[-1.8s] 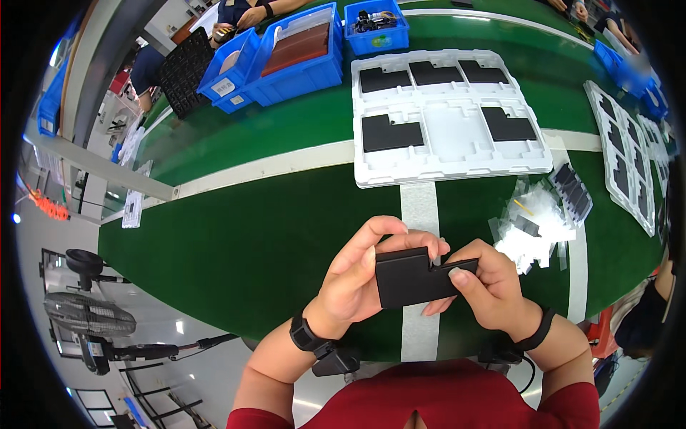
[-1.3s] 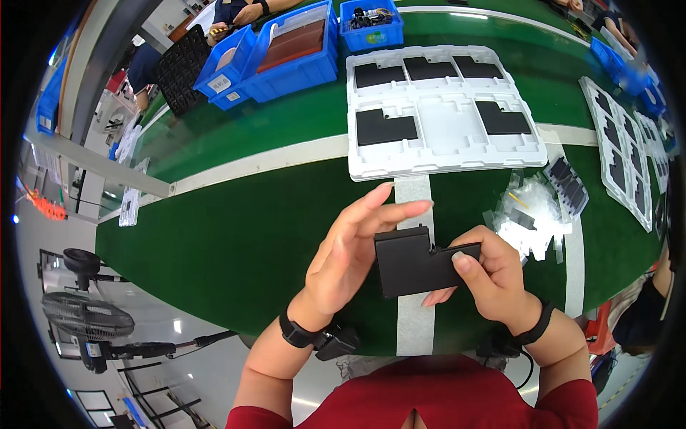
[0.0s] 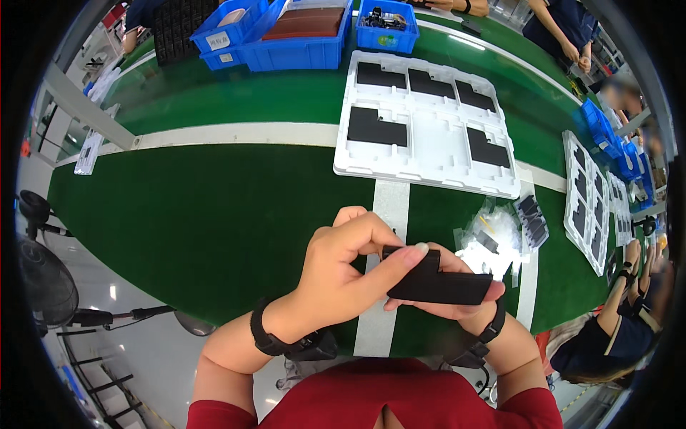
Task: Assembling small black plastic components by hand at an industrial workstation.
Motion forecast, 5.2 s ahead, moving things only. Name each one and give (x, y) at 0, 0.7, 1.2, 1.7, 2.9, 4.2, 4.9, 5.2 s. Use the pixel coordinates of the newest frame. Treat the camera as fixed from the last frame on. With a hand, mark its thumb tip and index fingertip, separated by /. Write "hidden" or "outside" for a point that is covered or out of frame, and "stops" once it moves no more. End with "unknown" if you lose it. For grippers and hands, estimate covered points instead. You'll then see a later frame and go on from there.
black L-shaped battery: (431, 281) (448, 263) (428, 266) (419, 276) (417, 274) (425, 269) (516, 244) (509, 252)
left hand: (400, 260)/(399, 251) (360, 246)/(360, 250) (374, 270)/(386, 228) (376, 277)/(387, 239) unknown
right hand: (510, 286)/(419, 263) (531, 249)/(410, 234) (424, 311)/(425, 247) (417, 314)/(411, 262) (416, 312)/(408, 260) (422, 308)/(420, 256) (579, 246)/(506, 211) (565, 239)/(493, 206)

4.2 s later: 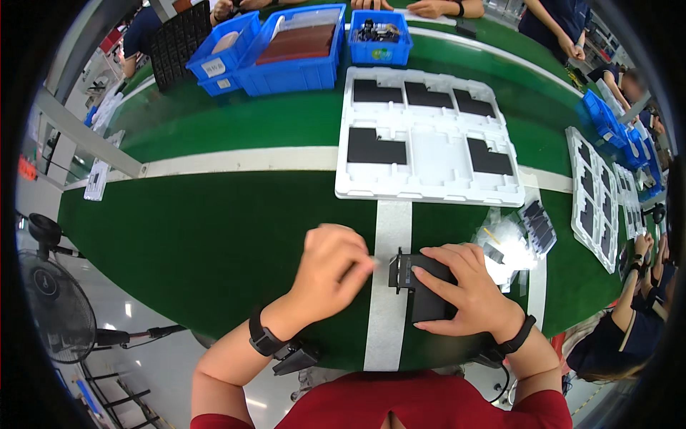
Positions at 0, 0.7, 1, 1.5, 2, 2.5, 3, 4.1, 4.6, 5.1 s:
black L-shaped battery: (428, 285) (516, 258) (505, 271) (499, 362) (439, 297) (425, 296) (414, 313) (406, 273) (412, 280) (420, 304)
small black adhesive strip: (396, 271) hidden hidden hidden (441, 275) (427, 269) (402, 283) hidden hidden hidden
left hand: (368, 266)/(361, 264) (457, 218)/(462, 212) (492, 315)/(498, 173) (475, 347)/(516, 214) (431, 315)/(449, 216) (316, 260)/(452, 234) (308, 211)/(425, 270) (422, 320)/(400, 224) (423, 321)/(406, 232) (410, 356)/(429, 249)
right hand: (428, 322)/(422, 273) (582, 253)/(503, 226) (565, 250)/(488, 224) (466, 279)/(422, 318) (454, 284)/(453, 274) (444, 277)/(436, 269) (428, 279)/(406, 274) (430, 289)/(439, 279) (436, 284)/(444, 284) (436, 306)/(450, 302)

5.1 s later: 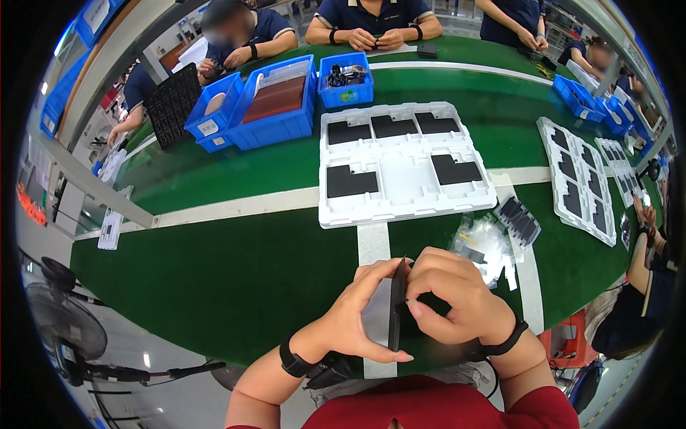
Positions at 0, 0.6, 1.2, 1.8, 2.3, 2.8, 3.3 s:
black L-shaped battery: (398, 305) (397, 316) (384, 319) (385, 285) (386, 281) (385, 276) (396, 268)
left hand: (402, 356)/(401, 257) (394, 367)/(410, 271) (364, 386)/(415, 284) (383, 336)/(387, 233) (388, 334)/(379, 228) (367, 267)/(370, 239) (379, 286)/(363, 238)
right hand: (410, 304)/(420, 298) (403, 319)/(430, 294) (417, 299)/(420, 237) (404, 264)/(397, 271) (401, 263)/(396, 268) (395, 267)/(399, 270) (410, 257)/(408, 259)

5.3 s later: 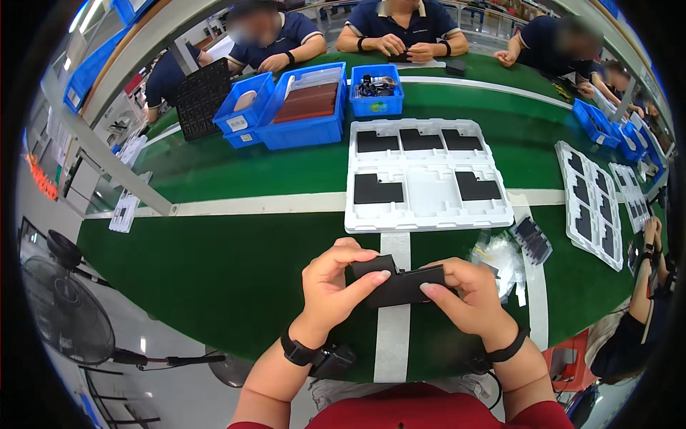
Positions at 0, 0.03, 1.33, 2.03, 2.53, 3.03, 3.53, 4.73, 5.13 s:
black L-shaped battery: (399, 285) (399, 285) (390, 274) (435, 183) (427, 186) stops
clear sheet of black adhesive strips: hidden hidden hidden hidden hidden (528, 232) (528, 232) (411, 294) (390, 293)
left hand: (382, 279)/(372, 253) (383, 279)/(375, 256) (385, 252)/(395, 250) (370, 225)/(393, 241) (385, 234)/(391, 246) (382, 236)/(387, 250) (383, 242)/(388, 255) (412, 289)/(411, 275) (395, 289)/(394, 264)
right hand: (429, 283)/(423, 276) (426, 285)/(424, 274) (418, 275)/(419, 267) (454, 176)/(454, 179) (444, 181)/(461, 182) (531, 210)/(538, 197) (532, 244)/(539, 223) (414, 269)/(412, 261) (470, 257)/(466, 248)

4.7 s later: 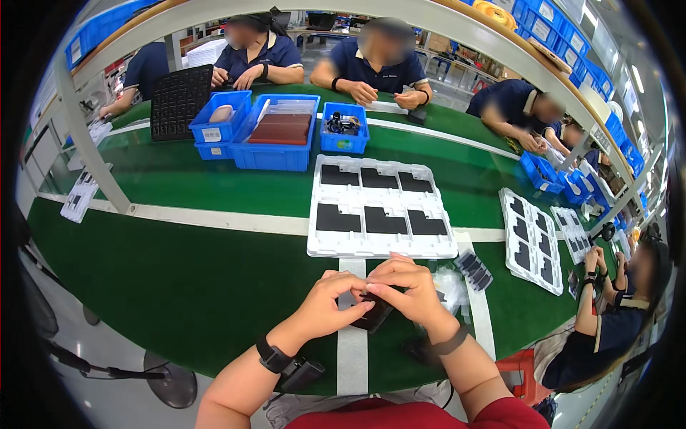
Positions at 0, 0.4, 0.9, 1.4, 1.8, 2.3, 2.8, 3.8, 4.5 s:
black L-shaped battery: (426, 224) (426, 224) (425, 224) (428, 219) (425, 238) (383, 304) (381, 304) (381, 303) (386, 296)
clear sheet of black adhesive strips: (372, 311) (350, 311) (346, 327) (342, 310) (337, 315) stops
left hand: (370, 308)/(371, 295) (354, 308)/(352, 286) (344, 319)/(362, 290) (344, 318)/(323, 250) (338, 281)/(334, 246) (360, 287)/(367, 274) (352, 285)/(376, 285) (341, 286)/(376, 274) (361, 309)/(362, 255)
right hand: (373, 289)/(371, 283) (421, 282)/(417, 275) (435, 239)/(441, 219) (437, 236)/(446, 216) (439, 244)/(439, 243) (401, 298)/(393, 299) (400, 307)/(390, 310) unknown

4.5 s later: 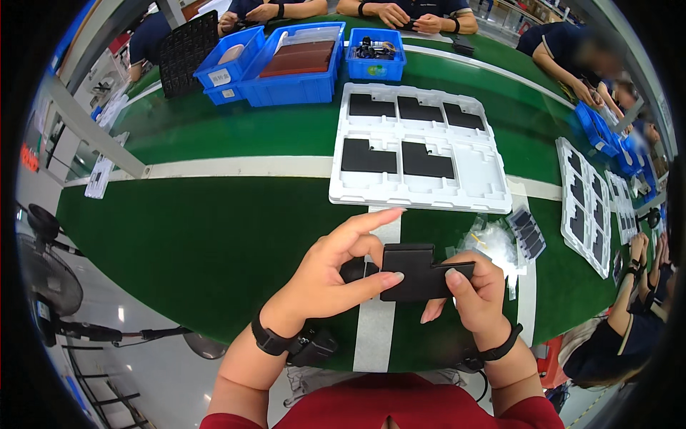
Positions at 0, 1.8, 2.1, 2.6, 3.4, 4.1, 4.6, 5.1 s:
black L-shaped battery: (419, 276) (417, 290) (416, 290) (415, 290) (417, 290) (413, 287) (462, 282) (460, 279)
clear sheet of black adhesive strips: (356, 271) hidden (367, 280) hidden hidden (375, 277) (360, 269) hidden
right hand: (450, 275)/(437, 273) (421, 322)/(410, 277) (420, 320)/(410, 278) (420, 322)/(410, 278) (421, 322)/(410, 278) (418, 321)/(409, 274) (492, 313)/(441, 260) (531, 246)/(426, 246)

